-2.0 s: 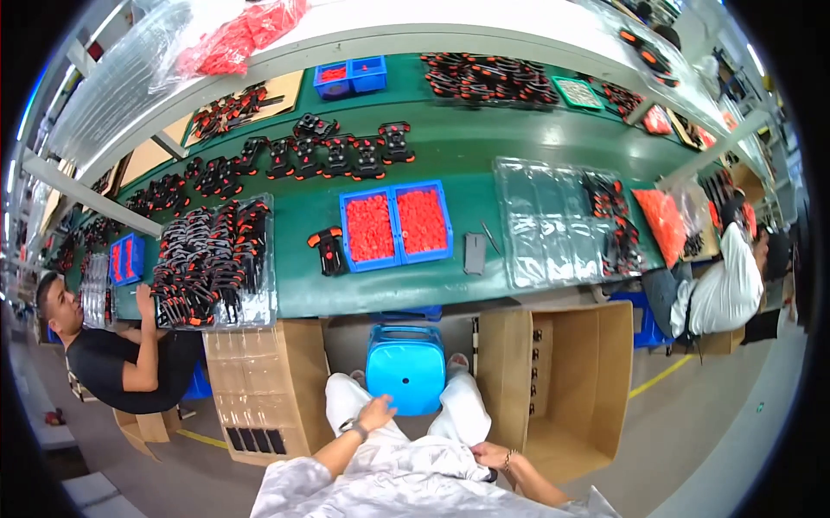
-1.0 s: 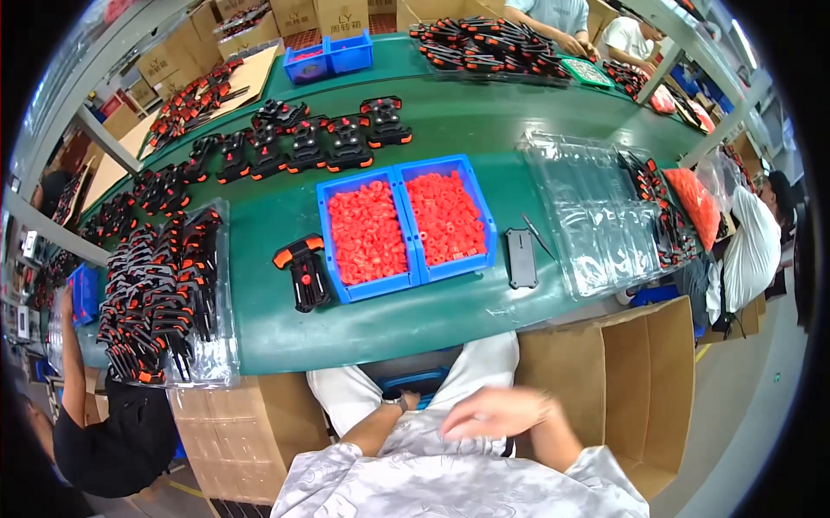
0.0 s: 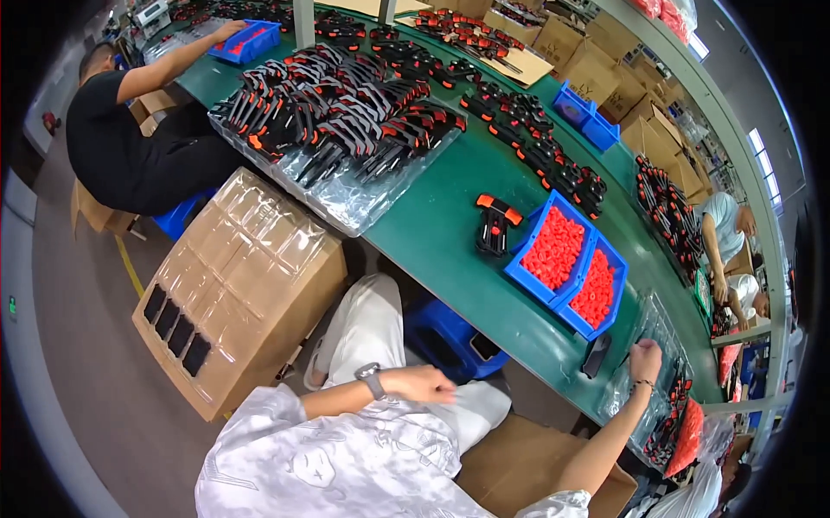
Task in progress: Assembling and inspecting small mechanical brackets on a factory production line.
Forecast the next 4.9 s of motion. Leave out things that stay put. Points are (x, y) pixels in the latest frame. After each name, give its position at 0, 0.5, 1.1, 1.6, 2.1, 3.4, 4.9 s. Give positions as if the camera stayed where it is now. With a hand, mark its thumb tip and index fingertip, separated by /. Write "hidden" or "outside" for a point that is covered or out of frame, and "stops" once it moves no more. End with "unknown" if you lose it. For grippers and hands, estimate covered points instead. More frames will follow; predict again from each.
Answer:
black and orange bracket body: (494, 225) (489, 223) (493, 213) (543, 287) (552, 353) (535, 313) (524, 332)
thin metal tool: (608, 343) (605, 335) (575, 282) hidden hidden (512, 395) (557, 402)
black and orange lower clamp jaw: hidden hidden hidden hidden (665, 435) (549, 363) (508, 383)
left hand: (446, 401)/(435, 395) (495, 219)/(471, 206) (498, 230)/(502, 217) (538, 303)/(541, 270) (538, 360)/(542, 315) (531, 348)/(536, 284) (513, 363)/(531, 309)
right hand: (632, 350)/(635, 347) (604, 345)/(607, 329) (550, 272)/(538, 259) (544, 329)/(550, 308) (647, 435)/(656, 431) (515, 379)/(517, 371) (534, 392)/(539, 378)

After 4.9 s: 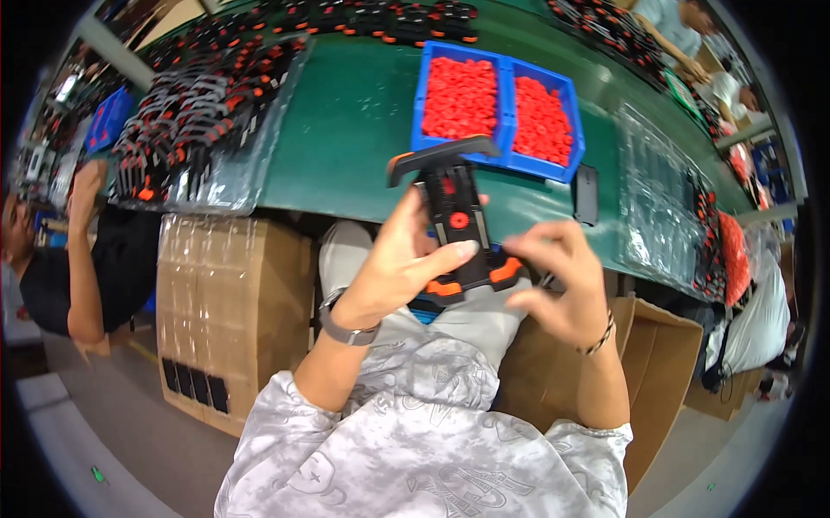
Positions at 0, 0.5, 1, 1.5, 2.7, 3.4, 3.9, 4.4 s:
black and orange bracket body: (454, 210) (461, 226) (456, 225) (484, 233) (494, 256) (489, 236) (411, 193) (374, 214)
thin metal tool: (543, 281) (546, 270) (549, 260) (552, 250) hidden hidden hidden (488, 314)
black and orange lower clamp jaw: (475, 278) (470, 292) (465, 289) (482, 299) (474, 297) (470, 297) (462, 258) (448, 275)
black cover plate: (586, 194) (583, 194) (617, 181) (488, 233) (475, 257) (483, 239) (415, 198) (377, 222)
left hand: (468, 252)/(459, 177) (465, 259)/(461, 196) (457, 256)/(453, 199) (465, 253)/(469, 213) (469, 276)/(489, 220) (469, 260)/(480, 200) (420, 216)/(421, 169) (316, 229)/(332, 184)
right hand: (519, 275)/(514, 256) (593, 198)/(601, 203) (633, 194)/(632, 190) (508, 249)/(512, 235) (508, 251)/(511, 219) (483, 282)/(498, 234) (468, 277)/(493, 224) (432, 284)/(457, 240)

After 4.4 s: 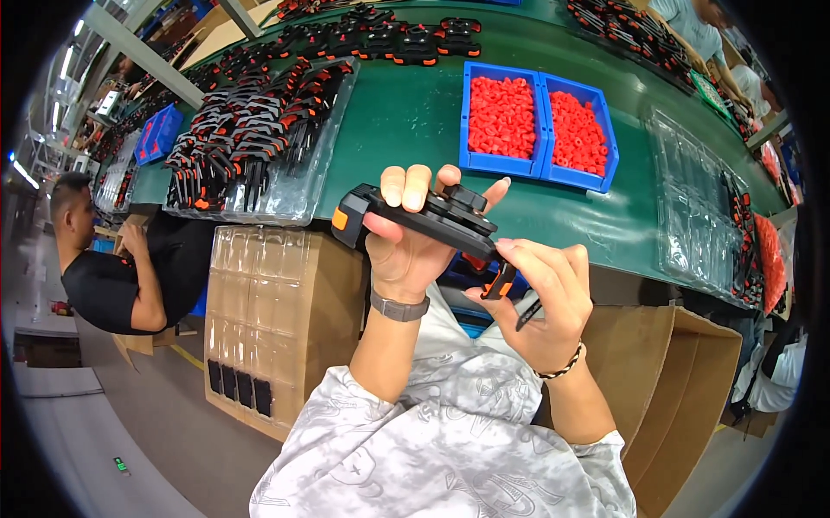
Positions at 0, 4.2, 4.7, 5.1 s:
black and orange bracket body: (425, 220) (517, 46) stops
black bracket base housing: hidden (578, 367) (608, 363) (681, 347)
left hand: (375, 232)/(388, 192) (563, 283)/(558, 265) (569, 307)/(573, 308) (616, 340)/(624, 343)
right hand: (479, 286)/(501, 243) (574, 370)/(574, 374) (558, 369)/(562, 370) (669, 370)/(684, 365)

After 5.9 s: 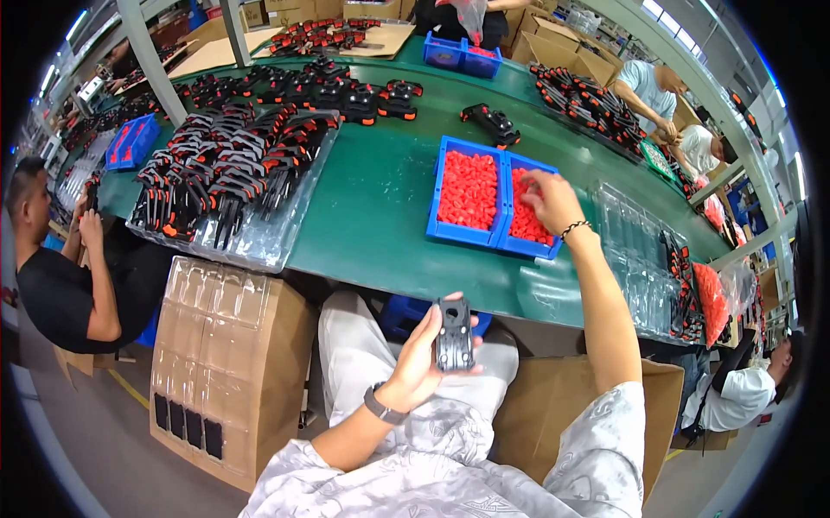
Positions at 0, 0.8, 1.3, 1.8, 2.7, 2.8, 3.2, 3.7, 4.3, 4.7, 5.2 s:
thin metal tool: hidden hidden hidden hidden hidden hidden hidden (519, 309) (512, 329) (529, 341) (530, 332)
black bracket base housing: (454, 334) (436, 299) (430, 291) (392, 274) (334, 307) (342, 307) (417, 303) (435, 297) (432, 300) (441, 305) (438, 304)
small red gear: hidden hidden hidden (386, 264) (324, 287) (333, 285) (413, 280) (431, 271) (427, 275) (437, 279) (435, 278)
small red gear: hidden hidden hidden hidden (334, 306) (342, 306) (418, 305) (438, 299) (433, 300) (442, 304) (440, 305)
black and orange upper clamp arm: hidden hidden hidden hidden (305, 176) (323, 218) (410, 252) (429, 243) (422, 244) (433, 247) (430, 245)
left hand: (435, 304)/(461, 295) (437, 287)/(446, 273) (440, 284)/(437, 264) (395, 276)/(385, 248) (307, 288)/(333, 272) (315, 286)/(341, 267) (433, 310)/(428, 271) (451, 308)/(444, 265) (448, 308)/(438, 264) (458, 312)/(451, 271) (453, 315)/(450, 270)
right hand: (533, 193)/(528, 177) (480, 245)/(481, 234) (480, 188)/(481, 182) (391, 271)/(394, 266) (336, 177)/(331, 163) (353, 212)/(347, 194) (491, 243)/(477, 238) (481, 317)/(480, 313) (477, 334)/(477, 329) (486, 347)/(488, 339) (496, 342)/(502, 331)

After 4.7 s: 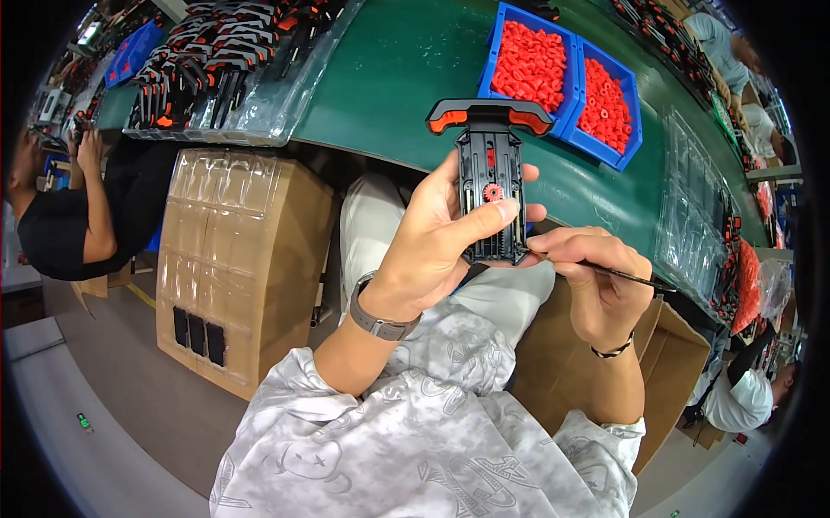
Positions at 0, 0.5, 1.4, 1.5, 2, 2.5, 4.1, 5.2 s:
thin metal tool: (603, 269) (609, 257) (564, 250) (565, 252) (564, 244) (581, 265) (698, 240) (544, 160)
black bracket base housing: (492, 194) (488, 192) (494, 191) (496, 192) (504, 192) (509, 194) (555, 170) (357, 169)
small red gear: (490, 158) (488, 156) (493, 157) (494, 156) (502, 157) (508, 158) (551, 147) (337, 143)
small red gear: (493, 193) (491, 194) (501, 190) (504, 192) (512, 193) (515, 195) hidden (360, 172)
black and orange upper clamp arm: (489, 114) (485, 110) (491, 114) (493, 114) (501, 112) (507, 116) (543, 118) (313, 115)
left hand: (516, 208)/(509, 151) (509, 210)/(509, 149) (494, 186)/(507, 150) (495, 188)/(510, 150) (506, 184)/(519, 154) (514, 185)/(529, 159) (563, 181)/(552, 141) (373, 210)/(344, 135)
right hand: (544, 264)/(550, 254) (561, 260)/(573, 246) (517, 247)/(517, 240) (519, 248)/(517, 242) (522, 249)/(523, 239) (526, 261)/(529, 251) (697, 252)/(700, 242) (473, 153)/(461, 146)

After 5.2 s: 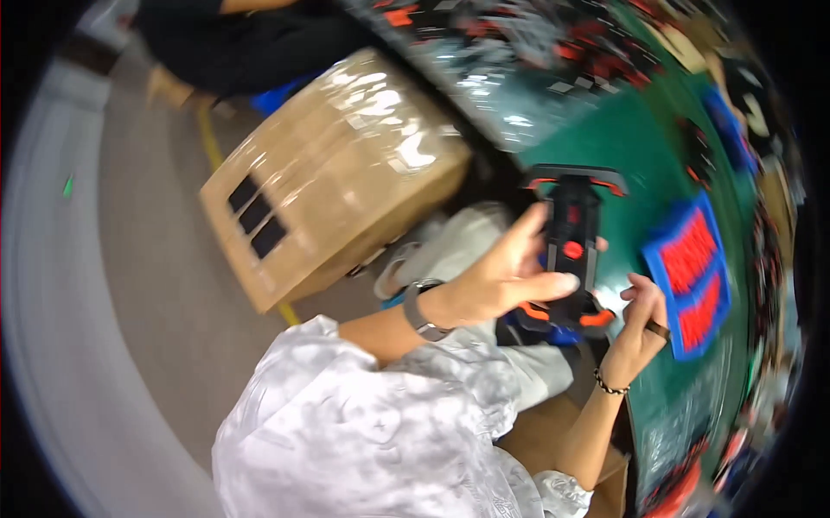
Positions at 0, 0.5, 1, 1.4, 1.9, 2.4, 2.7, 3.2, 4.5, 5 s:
thin metal tool: (658, 329) hidden hidden hidden hidden (645, 281) (637, 372) (631, 351) hidden hidden
black bracket base housing: (572, 246) (349, 259) (297, 225) (313, 225) (312, 218) (544, 279) (589, 318) (586, 324) (593, 346) (601, 337)
small red gear: (573, 215) hidden hidden hidden hidden (554, 248) (604, 292) hidden hidden hidden
small red gear: (572, 250) (351, 263) (296, 226) (311, 230) (311, 223) (543, 282) (590, 319) hidden hidden hidden
black and orange upper clamp arm: (575, 177) (333, 192) (263, 169) (273, 170) (272, 160) (564, 219) (620, 267) (614, 283) (608, 347) (630, 310)
black and orange lower clamp jaw: (565, 317) (359, 335) (321, 292) (342, 296) (345, 292) (523, 341) (565, 370) (560, 367) (556, 364) (566, 367)
black cover plate: (268, 237) (268, 237) (268, 237) (268, 237) (261, 225) (572, 286) (626, 331) (582, 320) (567, 333) (590, 333)
left hand: (565, 287)/(576, 209) (351, 297)/(341, 196) (310, 270)/(296, 175) (327, 269)/(309, 172) (327, 261)/(306, 166) (531, 316)/(562, 244) (576, 345)/(607, 287) (581, 326)/(591, 301) (569, 353)/(606, 321) (587, 342)/(614, 312)
right hand: (626, 289)/(618, 275) (415, 271)/(411, 252) (335, 218)/(337, 191) (330, 220)/(325, 189) (320, 215)/(302, 185) (594, 272)/(591, 256) (620, 346)/(623, 342) (599, 333)/(608, 317) (592, 355)/(610, 333) (602, 357)/(631, 328)

